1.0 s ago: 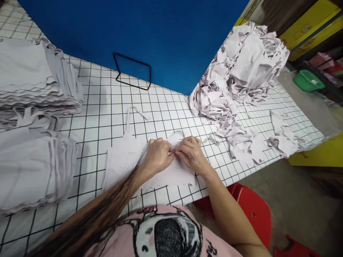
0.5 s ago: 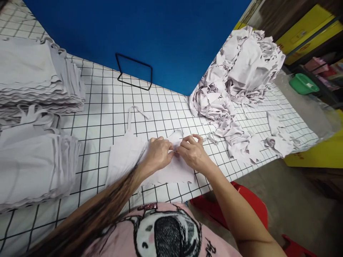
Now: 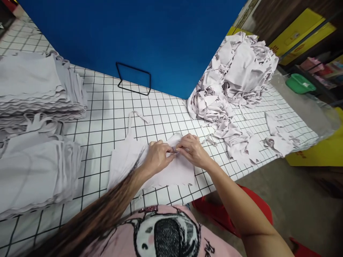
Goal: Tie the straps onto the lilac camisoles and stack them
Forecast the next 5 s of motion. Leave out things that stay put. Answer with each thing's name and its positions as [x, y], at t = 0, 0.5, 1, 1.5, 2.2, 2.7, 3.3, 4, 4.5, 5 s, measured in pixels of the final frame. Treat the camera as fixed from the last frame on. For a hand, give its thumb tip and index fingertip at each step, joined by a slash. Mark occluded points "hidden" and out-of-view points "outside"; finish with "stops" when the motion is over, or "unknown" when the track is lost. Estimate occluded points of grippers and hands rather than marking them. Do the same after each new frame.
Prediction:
lilac camisole: [153, 168] [152, 168] [152, 167] [152, 168] [152, 167] [154, 164] [155, 161] [150, 169] stops
left hand: [176, 154]/[174, 156] [175, 153]/[173, 156] [175, 154]/[173, 156] [174, 154]/[173, 156] [175, 154]/[173, 156] [175, 153]/[173, 146] [183, 162]/[183, 146] [183, 162]/[183, 146] [170, 147]/[175, 143] [140, 124]/[144, 128]
right hand: [177, 149]/[177, 151] [176, 151]/[176, 154] [176, 152]/[176, 154] [176, 152]/[176, 154] [183, 149]/[179, 155] [176, 122]/[178, 123] [174, 121]/[181, 124] [181, 124]/[180, 121] unknown

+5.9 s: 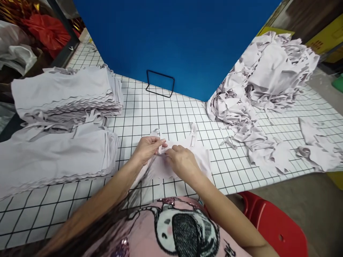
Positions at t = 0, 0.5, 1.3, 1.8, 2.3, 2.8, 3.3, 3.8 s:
left hand: [169, 137]/[166, 144] [163, 129]/[163, 132] [170, 142]/[166, 145] [166, 144]/[167, 147] [168, 151]/[165, 150] [167, 151]/[164, 155] stops
right hand: [167, 157]/[167, 159] [161, 149]/[169, 154] [169, 136]/[169, 141] [168, 141]/[164, 142] [170, 142]/[170, 145] [167, 147]/[168, 148] stops

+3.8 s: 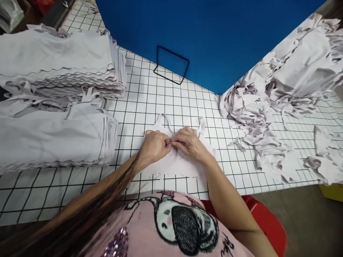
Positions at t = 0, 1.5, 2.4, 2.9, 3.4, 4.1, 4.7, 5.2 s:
lilac camisole: [176, 161] [199, 169] [210, 200] [235, 195] [261, 245] stops
lilac camisole: hidden hidden hidden hidden hidden [287, 171] [188, 159] [194, 157]
left hand: [170, 146]/[168, 148] [145, 157]/[136, 154] [166, 120]/[165, 122] [169, 117]/[169, 114] [162, 147]/[173, 134] unknown
right hand: [173, 142]/[172, 145] [210, 170]/[213, 169] [166, 151]/[166, 142] [166, 155]/[167, 143] [224, 160]/[225, 150] unknown

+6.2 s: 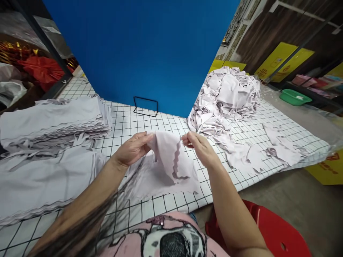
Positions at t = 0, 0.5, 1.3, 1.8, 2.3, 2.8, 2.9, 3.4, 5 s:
lilac camisole: [169, 156] [175, 153] [176, 149] [193, 130] [197, 99] [201, 114] [192, 115] [178, 108] outside
left hand: [153, 135]/[160, 141] [168, 146]/[171, 143] [169, 132]/[166, 129] [189, 104]/[187, 95] [196, 54]/[190, 45] [197, 93]/[199, 87] [194, 91]/[195, 91] [180, 68]/[178, 69] unknown
right hand: [188, 132]/[183, 140] [188, 135]/[190, 144] [191, 130]/[191, 137] [210, 100]/[209, 111] [230, 61]/[225, 78] [209, 52]/[211, 70] [205, 56]/[208, 71] [188, 106]/[180, 110] outside

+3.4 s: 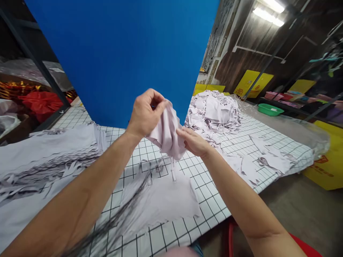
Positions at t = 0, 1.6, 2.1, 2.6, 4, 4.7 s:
lilac camisole: [168, 131] [123, 37] [144, 172] [144, 194] [163, 188] [163, 188]
right hand: [175, 130]/[170, 133] [248, 74]/[251, 77] [190, 189]/[184, 165] [166, 202]/[167, 194] [187, 154]/[186, 156] [194, 156]/[194, 159]

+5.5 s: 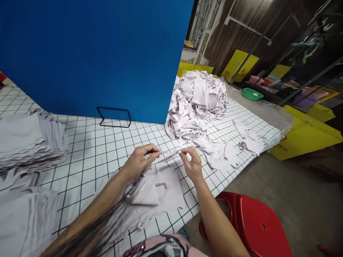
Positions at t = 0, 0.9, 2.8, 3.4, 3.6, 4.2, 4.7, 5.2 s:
lilac camisole: [144, 190] [149, 190] [108, 186] [136, 130] [127, 75] [137, 188] [138, 201] [142, 199]
left hand: [162, 153]/[162, 156] [175, 151]/[174, 155] [43, 55]/[50, 92] [68, 127]/[70, 115] unknown
right hand: [182, 153]/[180, 153] [173, 159]/[175, 150] [130, 185]/[131, 185] unknown

